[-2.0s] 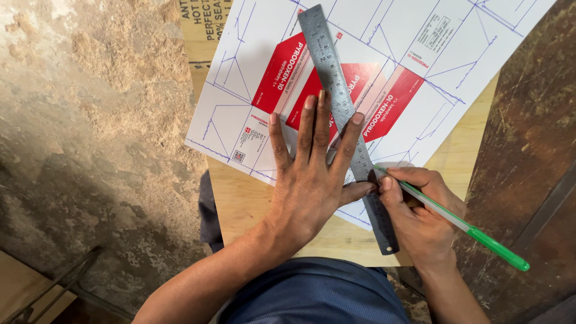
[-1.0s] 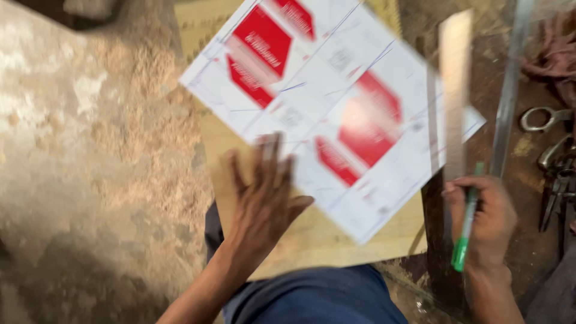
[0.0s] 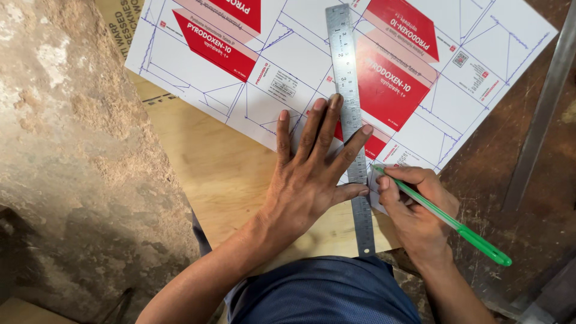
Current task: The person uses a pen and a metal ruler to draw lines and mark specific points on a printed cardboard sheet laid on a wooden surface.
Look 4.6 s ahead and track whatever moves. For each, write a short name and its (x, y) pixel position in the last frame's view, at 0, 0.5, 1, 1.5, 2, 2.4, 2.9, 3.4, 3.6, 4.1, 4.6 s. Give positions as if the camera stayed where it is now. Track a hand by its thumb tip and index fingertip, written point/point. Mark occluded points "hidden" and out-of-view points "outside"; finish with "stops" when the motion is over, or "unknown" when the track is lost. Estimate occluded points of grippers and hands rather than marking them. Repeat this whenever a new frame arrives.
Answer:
red and white printed cardboard sheet: (331, 45) (331, 45) (331, 45) (331, 45) (343, 45) (402, 81) stops
short metal ruler: (351, 131) (353, 122) (356, 123) (356, 123) (258, 91) (310, 136) (308, 120) (310, 113) (310, 113) (311, 111) (302, 113)
green ballpoint pen: (441, 215) (439, 218) (438, 219) (440, 216) (479, 212) (433, 201) (413, 187) (414, 185) (413, 186) (409, 189) (434, 185)
left hand: (367, 193)/(369, 127) (367, 193)/(371, 126) (366, 194)/(373, 128) (366, 196)/(371, 128) (291, 167)/(269, 81) (341, 194)/(311, 126) (338, 187)/(313, 115) (341, 185)/(316, 108) (340, 185)/(316, 107) (339, 186)/(321, 107) (331, 184)/(305, 103)
right hand: (383, 179)/(392, 170) (381, 178)/(392, 169) (380, 179)/(389, 170) (383, 178)/(392, 168) (419, 179)/(423, 172) (377, 178)/(380, 166) (353, 163)/(361, 152) (352, 161)/(360, 150) (350, 159)/(359, 148) (347, 161)/(356, 149) (366, 163)/(371, 151)

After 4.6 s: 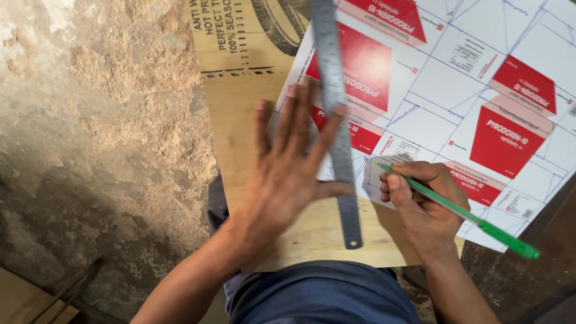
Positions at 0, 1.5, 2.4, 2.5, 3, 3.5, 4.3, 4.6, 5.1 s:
short metal ruler: (337, 117) (259, 155) stops
green ballpoint pen: (459, 211) (418, 221) (437, 216) (441, 215) (454, 213) (461, 212) (472, 218) (474, 218) (508, 212)
left hand: (353, 193)/(343, 108) (335, 188)/(324, 138) (337, 187)/(327, 136) (337, 187)/(327, 136) (337, 187)/(326, 135) (337, 185)/(326, 135) stops
right hand: (392, 177)/(398, 166) (361, 193)/(365, 180) (375, 186)/(380, 173) (380, 185)/(385, 172) (391, 182)/(396, 172) (398, 181)/(404, 172) (407, 182)/(414, 172) (411, 180)/(418, 172) (432, 175)/(437, 168)

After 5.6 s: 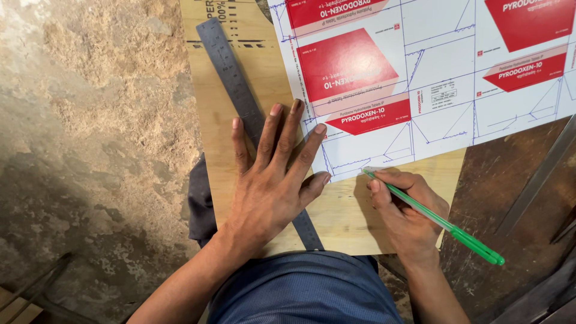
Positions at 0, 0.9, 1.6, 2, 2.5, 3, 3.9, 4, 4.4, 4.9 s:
short metal ruler: (262, 139) (262, 139) (262, 139) (262, 139) (262, 139) (262, 139) (262, 139) (238, 166) (200, 218) (384, 193)
green ballpoint pen: (433, 216) (464, 189) (459, 183) (464, 190) (465, 197) (468, 204) (462, 222) (445, 249) (291, 263) (382, 255)
left hand: (327, 177)/(320, 127) (301, 187)/(293, 137) (302, 188)/(293, 137) (302, 187)/(294, 136) (303, 187)/(294, 134) (303, 187)/(295, 134) (297, 188)/(277, 131) (290, 183)/(263, 129) (214, 131)/(168, 97) (310, 192)/(299, 135)
right hand: (375, 184)/(381, 173) (407, 161)/(413, 151) (397, 151)/(404, 143) (400, 159)/(406, 152) (401, 166)/(407, 159) (402, 172)/(408, 168) (398, 191)/(406, 184) (385, 199)/(387, 193) (258, 250)/(254, 229) (377, 227)/(392, 199)

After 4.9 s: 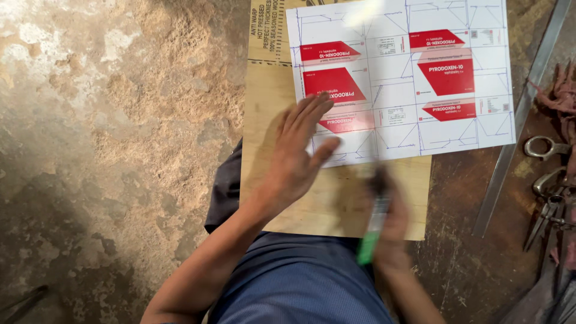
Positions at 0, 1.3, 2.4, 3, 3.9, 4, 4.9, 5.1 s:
red and white printed cardboard sheet: (400, 79) (400, 79) (400, 79) (393, 86) (374, 54) stops
short metal ruler: (376, 126) (460, 122) stops
green ballpoint pen: (374, 221) (376, 112) (385, 123) (444, 129) (393, 132) (393, 132) (399, 140) (400, 142)
left hand: (326, 142)/(317, 112) (326, 65)/(332, 37) (326, 67)/(331, 38) (344, 118)/(329, 70) (347, 154)/(322, 100) (348, 156)/(320, 100) (348, 155)/(315, 98) (347, 155)/(315, 97)
right hand: (369, 197)/(378, 174) (333, 108)/(334, 103) (341, 118)/(343, 114) (404, 113)/(403, 116) (348, 123)/(349, 117) (349, 122)/(350, 118) (355, 133)/(355, 129) (356, 135)/(356, 131)

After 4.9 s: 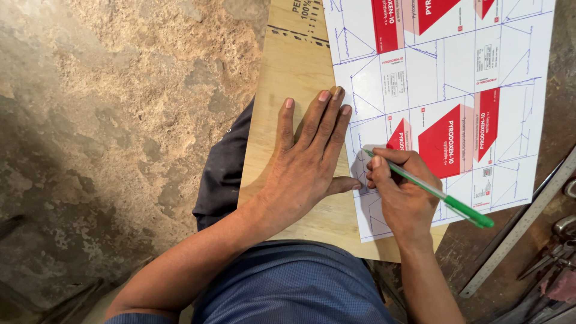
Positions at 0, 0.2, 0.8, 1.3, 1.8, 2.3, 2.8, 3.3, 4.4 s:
green ballpoint pen: (428, 187) (428, 190) (430, 195) (427, 216) (424, 216) (427, 224) (429, 227) (417, 214) (413, 192)
left hand: (360, 188)/(342, 107) (359, 188)/(342, 106) (361, 188)/(342, 104) (358, 190)/(342, 105) (357, 191)/(342, 106) (359, 190)/(342, 106) (356, 171)/(342, 105) (353, 162)/(342, 105) (347, 158)/(340, 103)
right hand: (377, 161)/(378, 153) (377, 163)/(379, 156) (376, 168)/(378, 160) (377, 185)/(382, 178) (375, 186)/(379, 179) (378, 194)/(379, 187) (379, 198)/(381, 192) (367, 184)/(369, 176) (363, 162)/(366, 156)

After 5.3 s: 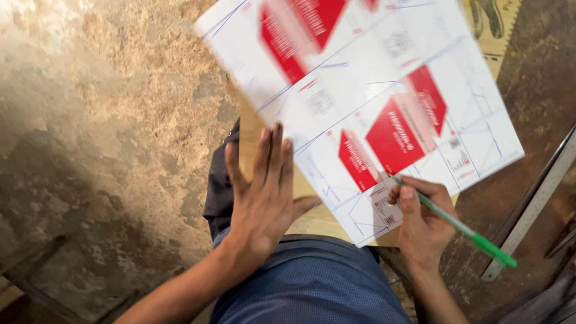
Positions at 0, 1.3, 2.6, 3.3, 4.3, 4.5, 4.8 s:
red and white printed cardboard sheet: (364, 81) (288, 100) (288, 100) (288, 100) (245, 56) (260, 47) (284, 98)
green ballpoint pen: (453, 221) (442, 189) (444, 209) (450, 222) (504, 240) (503, 237) (494, 236)
left hand: (319, 202)/(285, 143) (348, 183)/(351, 138) (348, 182)/(351, 137) (323, 167)/(323, 128) outside outside (423, 111)/(444, 95)
right hand: (409, 186)/(410, 180) (393, 158)/(397, 152) (393, 182)/(397, 175) (401, 194)/(403, 190) (475, 195)/(474, 190) (478, 191)/(477, 188) (468, 199)/(466, 191)

